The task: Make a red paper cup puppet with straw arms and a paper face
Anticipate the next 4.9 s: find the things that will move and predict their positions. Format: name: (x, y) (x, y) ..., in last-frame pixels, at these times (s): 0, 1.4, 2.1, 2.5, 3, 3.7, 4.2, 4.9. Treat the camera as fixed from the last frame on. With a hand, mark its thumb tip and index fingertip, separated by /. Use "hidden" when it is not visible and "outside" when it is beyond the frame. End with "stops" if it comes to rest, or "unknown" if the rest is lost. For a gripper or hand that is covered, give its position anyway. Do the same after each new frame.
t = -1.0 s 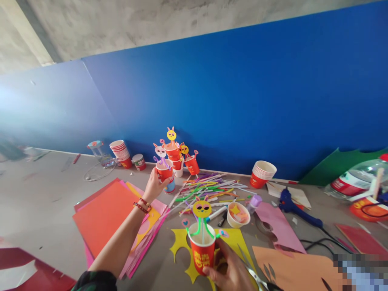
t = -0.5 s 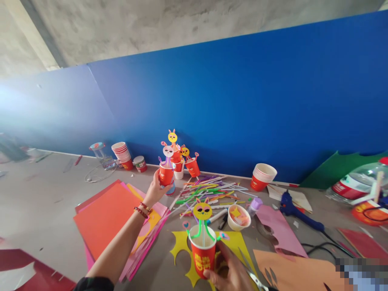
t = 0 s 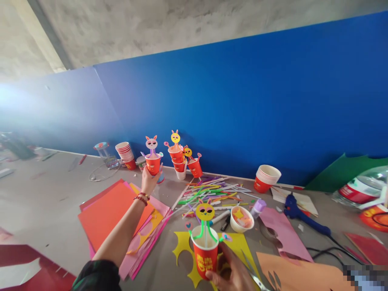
red cup puppet with yellow face and green straws: (206, 255) (206, 255) (183, 210) (165, 187) (153, 172) (177, 194) (211, 211) (201, 186)
left hand: (161, 172)/(153, 167) (163, 177)/(154, 172) (183, 219)/(179, 204) (168, 193)/(163, 186) (155, 180)/(149, 172) (176, 198)/(173, 186) (208, 218)/(207, 194) (200, 194)/(196, 175)
right hand: (208, 270)/(209, 248) (208, 270)/(210, 249) (211, 266)/(212, 235) (213, 258)/(210, 241) (211, 257)/(208, 247) (213, 254)/(208, 254) (214, 251)/(212, 250) (227, 245)/(226, 226)

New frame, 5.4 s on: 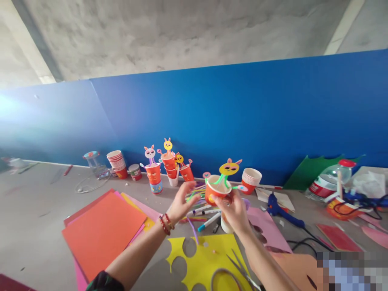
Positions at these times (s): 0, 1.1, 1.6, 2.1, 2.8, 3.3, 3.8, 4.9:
red cup puppet with yellow face and green straws: hidden (201, 153) (193, 160) stops
left hand: (199, 196)/(196, 184) (194, 179)/(188, 170) (193, 180)/(186, 172) unknown

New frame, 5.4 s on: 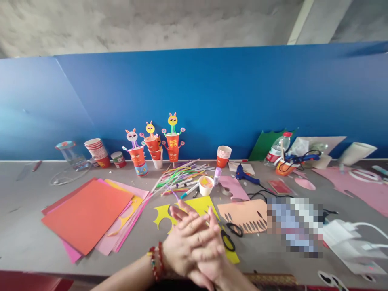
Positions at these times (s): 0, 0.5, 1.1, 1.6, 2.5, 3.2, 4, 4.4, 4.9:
yellow sheet with circular cutouts: (195, 210) (195, 210) (195, 210) (195, 210) (195, 210) (190, 236) (130, 194) (186, 238) (192, 238)
thin white tape roll: (202, 229) (202, 229) (224, 218) hidden hidden hidden hidden hidden hidden
right hand: (185, 214)/(173, 220) (211, 232)/(204, 217) (232, 209)/(224, 204) (208, 222)/(205, 217) (209, 221)/(204, 217) (210, 222)/(204, 214) (211, 220)/(206, 214) (214, 218)/(209, 212) (215, 217)/(209, 216)

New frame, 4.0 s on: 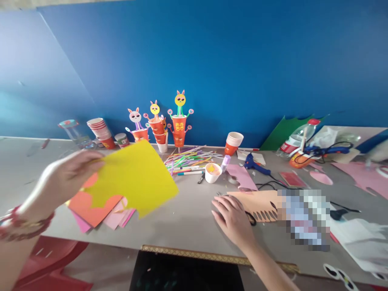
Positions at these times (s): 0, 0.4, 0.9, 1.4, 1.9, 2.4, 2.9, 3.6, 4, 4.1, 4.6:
yellow sheet with circular cutouts: (135, 178) (190, 223) (196, 223) (196, 223) (196, 223) (195, 211) (191, 202) (195, 199) stops
short white cup of paper scraps: (213, 172) (213, 172) (213, 172) (213, 172) (213, 172) (213, 172) (213, 172) (207, 161) (212, 167) stops
left hand: (111, 170)/(112, 165) (178, 190)/(178, 190) (184, 192)/(186, 191) (199, 186)/(202, 181) (181, 213)/(189, 195) (188, 207)/(191, 190) (185, 197)/(190, 183) (210, 167)/(210, 154) (216, 175)/(213, 154) (214, 176)/(210, 155) (173, 146)/(169, 141)
right hand: (215, 209)/(211, 203) (220, 207)/(215, 201) (220, 206)/(214, 205) (220, 206)/(214, 204) (220, 205)/(214, 202) (208, 208)/(202, 203) (195, 206)/(191, 203) (194, 212)/(192, 207) stops

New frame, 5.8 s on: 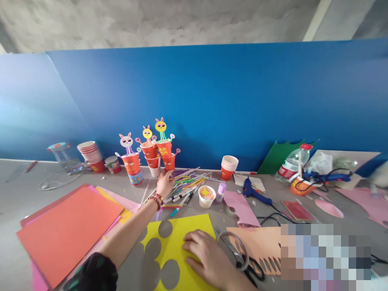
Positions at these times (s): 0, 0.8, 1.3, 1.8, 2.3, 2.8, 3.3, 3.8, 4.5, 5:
left hand: (174, 179)/(174, 170) (162, 194)/(164, 195) (157, 201)/(158, 205) (157, 209)/(160, 213) (163, 232)/(167, 236) (158, 220)/(161, 222) (171, 214)/(175, 208) (179, 236)/(181, 241) (75, 288)/outside (136, 255)/(143, 251)
right hand: (186, 259)/(182, 250) (189, 258)/(182, 252) (189, 256)/(182, 251) (189, 248)/(183, 242) (208, 219)/(208, 222) (206, 221)/(208, 229) (200, 229)/(201, 236) (192, 242)/(193, 249) (189, 243)/(193, 253) (190, 244)/(193, 254)

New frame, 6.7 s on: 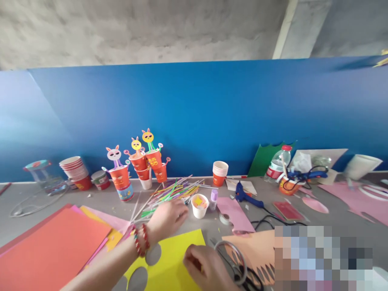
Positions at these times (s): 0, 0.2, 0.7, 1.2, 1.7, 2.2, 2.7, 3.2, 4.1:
thin white tape roll: (230, 262) (230, 262) (230, 262) (230, 262) (230, 262) (230, 262) (230, 262) (230, 262) (232, 234)
red paper cup with gold print: (220, 169) (220, 169) (221, 168) (227, 157) (174, 262) (177, 259) (175, 257) (164, 255) (169, 263)
left hand: (187, 214)/(190, 216) (210, 180)/(213, 180) (221, 172)/(221, 168) (225, 158)/(225, 159) (163, 242)/(164, 250) (173, 255)/(176, 229) (174, 278)/(170, 231) (165, 259)/(165, 232) (170, 254)/(171, 234)
right hand: (188, 261)/(187, 267) (189, 267)/(187, 272) (190, 279)/(194, 279) unknown

